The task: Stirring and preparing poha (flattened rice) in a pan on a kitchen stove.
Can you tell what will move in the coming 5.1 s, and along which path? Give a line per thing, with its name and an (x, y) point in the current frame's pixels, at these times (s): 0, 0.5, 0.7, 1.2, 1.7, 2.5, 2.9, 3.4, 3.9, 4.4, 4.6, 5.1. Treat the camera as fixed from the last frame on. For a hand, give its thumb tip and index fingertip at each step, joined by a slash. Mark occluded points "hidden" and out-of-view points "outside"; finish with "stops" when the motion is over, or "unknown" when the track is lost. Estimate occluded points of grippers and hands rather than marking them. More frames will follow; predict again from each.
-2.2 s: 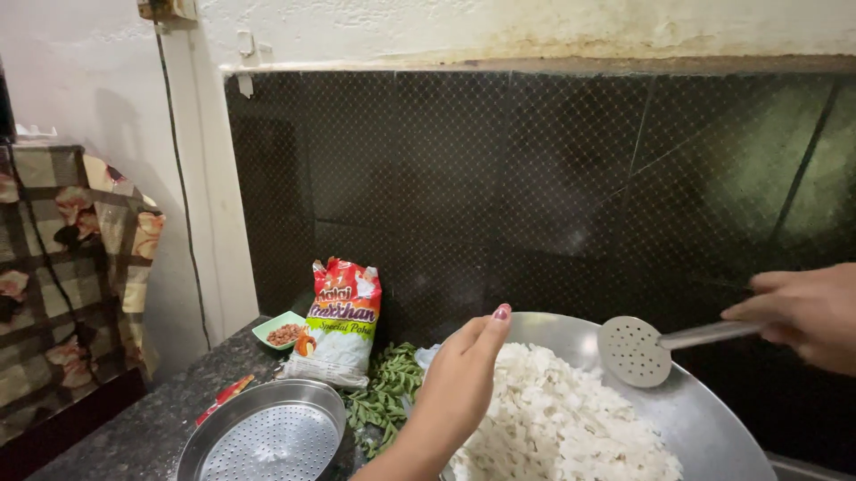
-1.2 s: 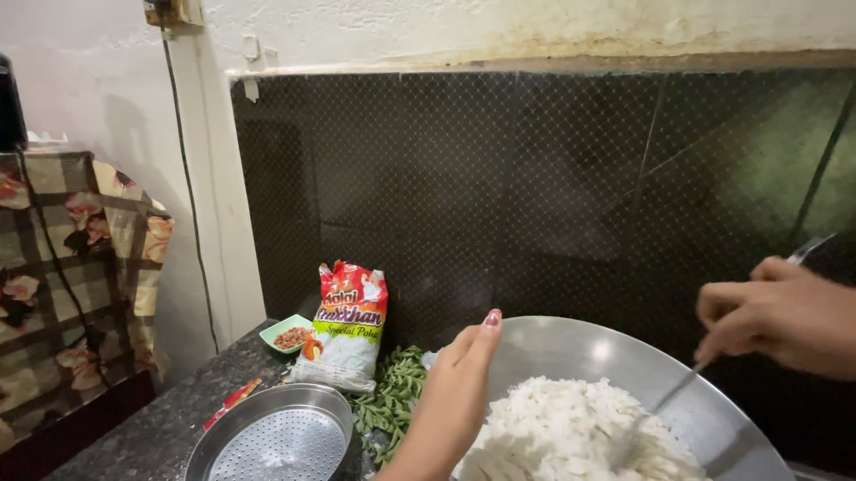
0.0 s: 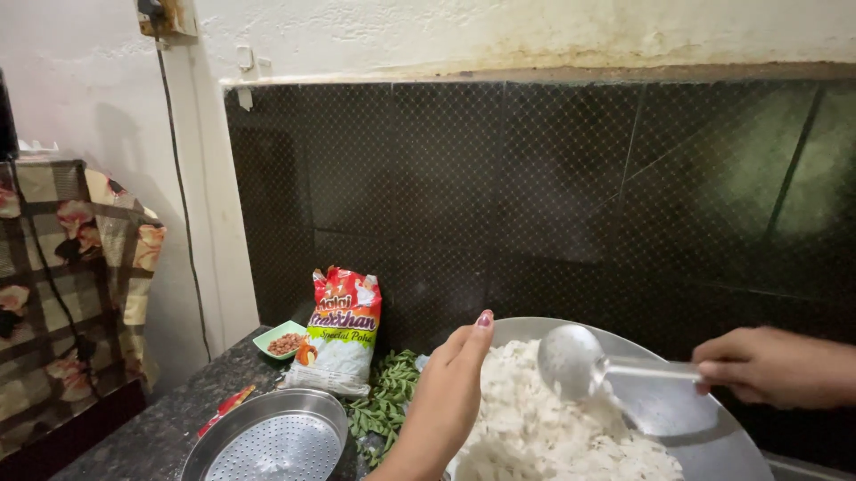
perforated steel skimmer spoon: (645, 369) (709, 359) (723, 452) (669, 372) (768, 463) (644, 374) (649, 324) (665, 434) (642, 351) (683, 346) (678, 321) (543, 337)
left hand: (484, 321)/(498, 349) (495, 316)/(506, 337) (498, 318)/(505, 340) (490, 314)/(502, 346) (485, 319)/(500, 343) (490, 312)/(500, 349) (489, 317)/(498, 343) (483, 319)/(496, 348) (476, 314)/(488, 346) (470, 311)/(487, 335) (461, 311)/(478, 334) (432, 293)/(461, 302)
right hand: (698, 369)/(711, 395) (785, 347)/(745, 334) (789, 449)/(748, 446) (743, 379)/(747, 395) (812, 452)/(791, 446) (714, 380)/(710, 398) (725, 343)/(699, 315) (697, 442)/(686, 435) (692, 367)/(700, 384) (730, 351)/(719, 342) (742, 317)/(711, 310) (582, 310)/(554, 323)

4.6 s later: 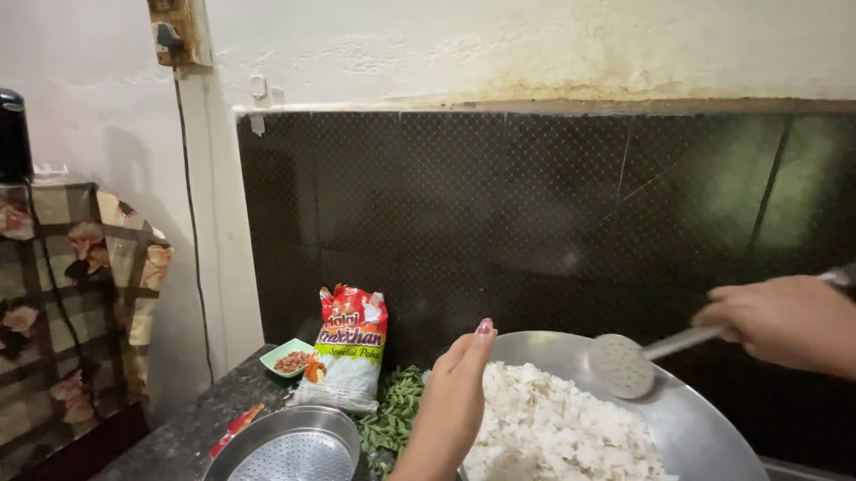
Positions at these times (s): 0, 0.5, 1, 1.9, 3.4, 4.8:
perforated steel skimmer spoon: (685, 339) (556, 355) (594, 361) (605, 426) (629, 376) (622, 369)
left hand: (485, 332)/(499, 354) (457, 315)/(482, 323) (457, 324)/(491, 332) (462, 314)/(486, 330) (459, 321)/(485, 342) (463, 335)/(485, 347)
right hand: (744, 335)/(715, 328) (597, 330)/(570, 343) (654, 343)/(614, 359) (637, 430)/(640, 438) (678, 391)/(678, 401) (703, 396)/(639, 353)

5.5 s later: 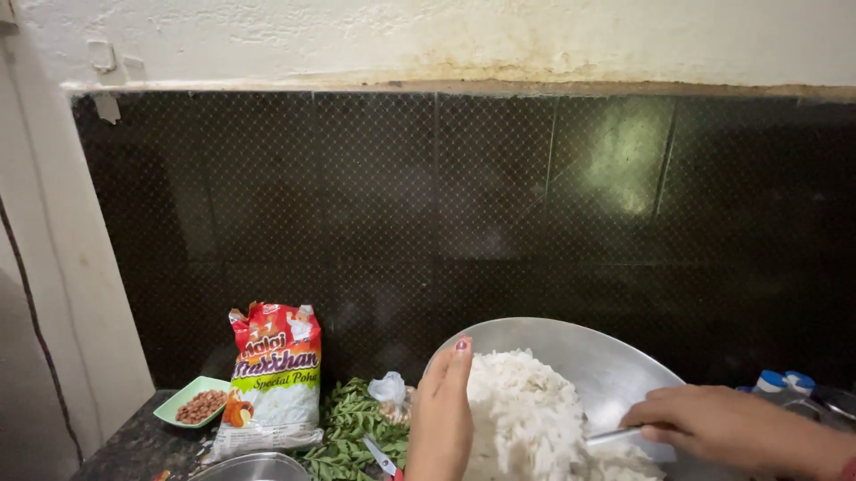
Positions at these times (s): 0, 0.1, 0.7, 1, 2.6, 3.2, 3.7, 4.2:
perforated steel skimmer spoon: (613, 436) (596, 420) (630, 369) (597, 368) (617, 379) stops
right hand: (643, 438)/(634, 432) (620, 425)/(628, 431) (700, 395)/(686, 379) (641, 378)/(632, 371) (556, 397)/(545, 365) (564, 414)/(544, 368) (581, 457)/(555, 388) outside/(599, 405)

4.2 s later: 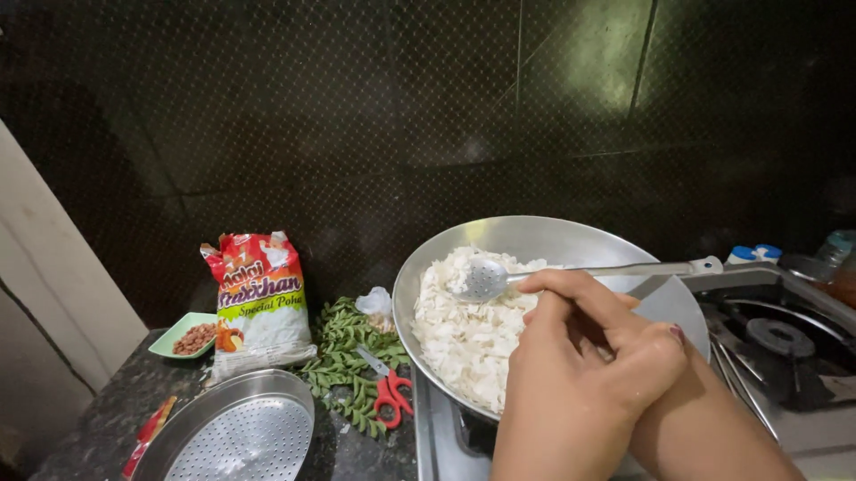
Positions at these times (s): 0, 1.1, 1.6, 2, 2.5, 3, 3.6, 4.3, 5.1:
left hand: (671, 334)/(625, 303) (666, 343)/(625, 304) (672, 346)/(627, 303) (651, 331)/(639, 313) (651, 337)/(664, 322) (653, 340)/(668, 325) (662, 347)/(648, 362) (645, 325)/(638, 338) (628, 278)/(652, 317)
right hand: (613, 370)/(574, 298) (652, 345)/(623, 279) (611, 354)/(592, 278) (564, 363)/(563, 278) (581, 364)/(587, 289) (583, 368)/(589, 306) (574, 371)/(584, 301) (569, 392)/(571, 307) (598, 355)/(587, 309)

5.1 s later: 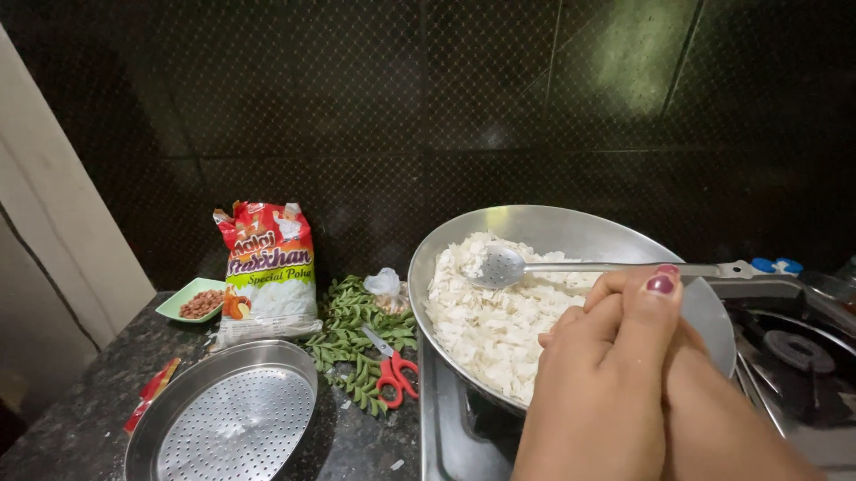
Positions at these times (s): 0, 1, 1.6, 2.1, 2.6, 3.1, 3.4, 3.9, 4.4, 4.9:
perforated steel skimmer spoon: (610, 267) (617, 268) (678, 210) (697, 267) (684, 221) (768, 230) (703, 290) (710, 224) (809, 276) (691, 253)
left hand: (662, 276)/(678, 321) (575, 227)/(565, 227) (573, 245)/(530, 224) (575, 245)/(535, 227) (581, 248)/(543, 233) (599, 248)/(555, 243) (624, 231)/(576, 242) (616, 228)/(569, 248) stops
right hand: (612, 357)/(603, 310) (616, 308)/(594, 255) (678, 230)/(643, 210) (674, 266)/(649, 258) (681, 213)/(697, 234) (772, 213)/(733, 218) (690, 289)/(674, 290) (739, 204)/(734, 225) (804, 253)/(767, 258) (687, 242)/(691, 255)

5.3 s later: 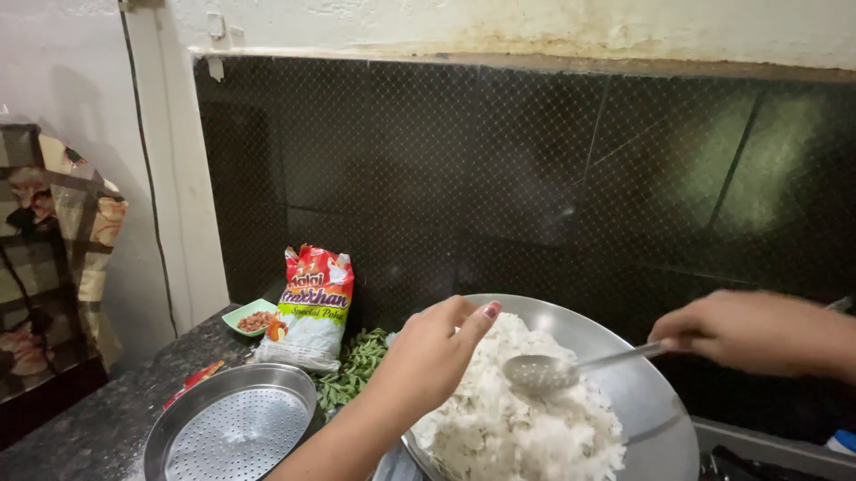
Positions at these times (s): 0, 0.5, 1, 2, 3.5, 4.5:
perforated steel skimmer spoon: (629, 354) (569, 288) (604, 317) (605, 368) (599, 355) (567, 444)
left hand: (491, 310)/(476, 319) (433, 293)/(429, 329) (411, 293)/(409, 332) (432, 298)/(426, 340) (448, 295)/(446, 329) (467, 298)/(464, 313)
right hand: (671, 346)/(664, 356) (599, 288)/(575, 280) (638, 289)/(619, 297) (625, 362)/(610, 358) (640, 357)/(642, 370) (652, 440)/(583, 434)

